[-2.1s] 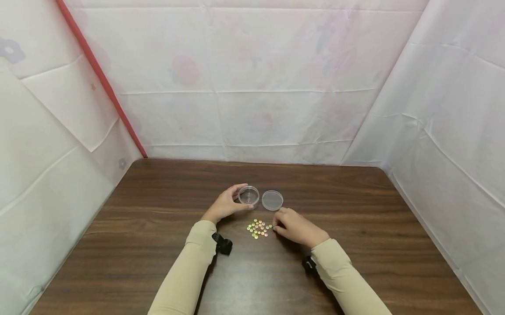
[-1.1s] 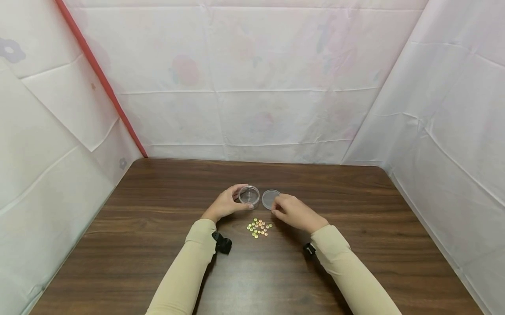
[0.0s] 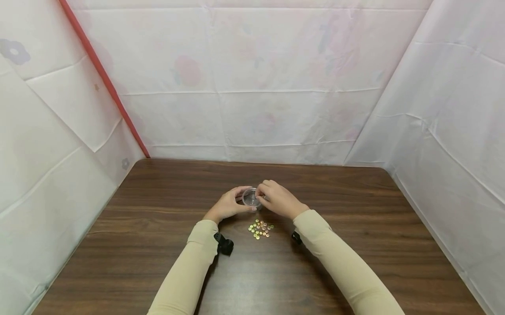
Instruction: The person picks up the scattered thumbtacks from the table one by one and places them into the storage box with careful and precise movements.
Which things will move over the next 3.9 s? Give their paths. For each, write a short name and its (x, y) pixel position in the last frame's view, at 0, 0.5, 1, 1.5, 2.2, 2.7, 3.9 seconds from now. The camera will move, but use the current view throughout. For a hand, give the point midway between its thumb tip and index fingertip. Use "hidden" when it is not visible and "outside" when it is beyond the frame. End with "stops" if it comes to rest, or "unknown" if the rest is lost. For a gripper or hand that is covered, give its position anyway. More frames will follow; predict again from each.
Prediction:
right hand: (250, 199) (248, 200) (247, 199) (252, 201) (262, 217) (264, 224) (267, 227)

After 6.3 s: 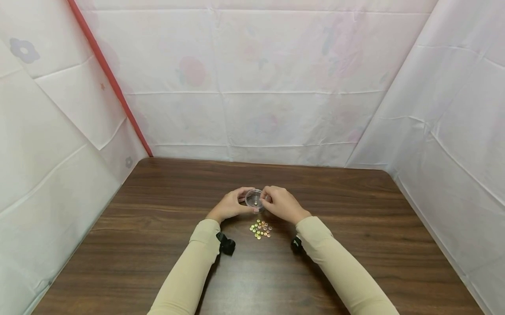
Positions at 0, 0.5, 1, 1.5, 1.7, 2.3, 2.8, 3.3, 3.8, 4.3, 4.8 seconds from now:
right hand: (255, 200) (252, 200) (251, 199) (254, 198) (256, 199) (263, 213) (263, 221) (263, 227) (264, 228) (265, 227) (262, 223)

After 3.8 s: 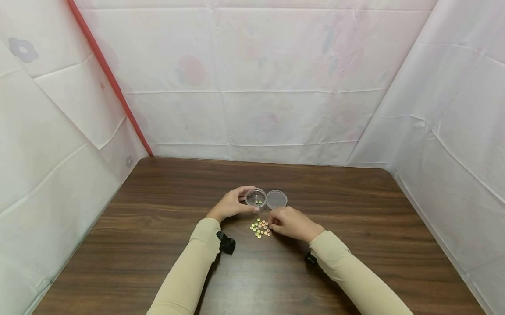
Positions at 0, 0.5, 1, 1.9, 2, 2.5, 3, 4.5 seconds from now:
pink thumbtack: (269, 227) (270, 226) (268, 221) (262, 200) (261, 200) (259, 199) (258, 199) hidden
right hand: (264, 227) (265, 226) (262, 222) (255, 202) (255, 201) (252, 201) (251, 201) (257, 219)

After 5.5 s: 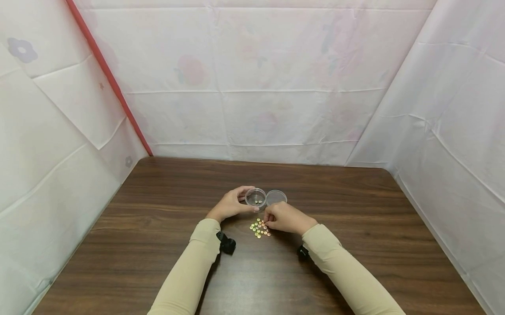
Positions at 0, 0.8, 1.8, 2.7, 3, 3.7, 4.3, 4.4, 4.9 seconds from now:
peach thumbtack: (266, 223) (265, 221) (263, 210) (257, 200) (257, 199) hidden hidden hidden hidden
right hand: (259, 225) (260, 223) (257, 211) (251, 200) (250, 200) (253, 204) (256, 215) (256, 217) (257, 221)

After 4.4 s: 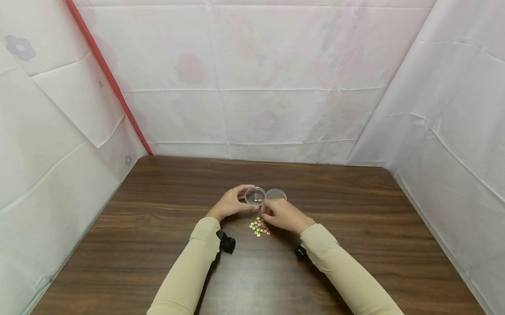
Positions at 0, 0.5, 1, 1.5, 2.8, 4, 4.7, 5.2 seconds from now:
orange-pink thumbtack: (262, 220) (263, 219) (263, 220) (265, 218) (264, 203) (258, 199) hidden hidden
right hand: (256, 216) (257, 220) (258, 220) (258, 219) (256, 204) (251, 199) (253, 205) (257, 218)

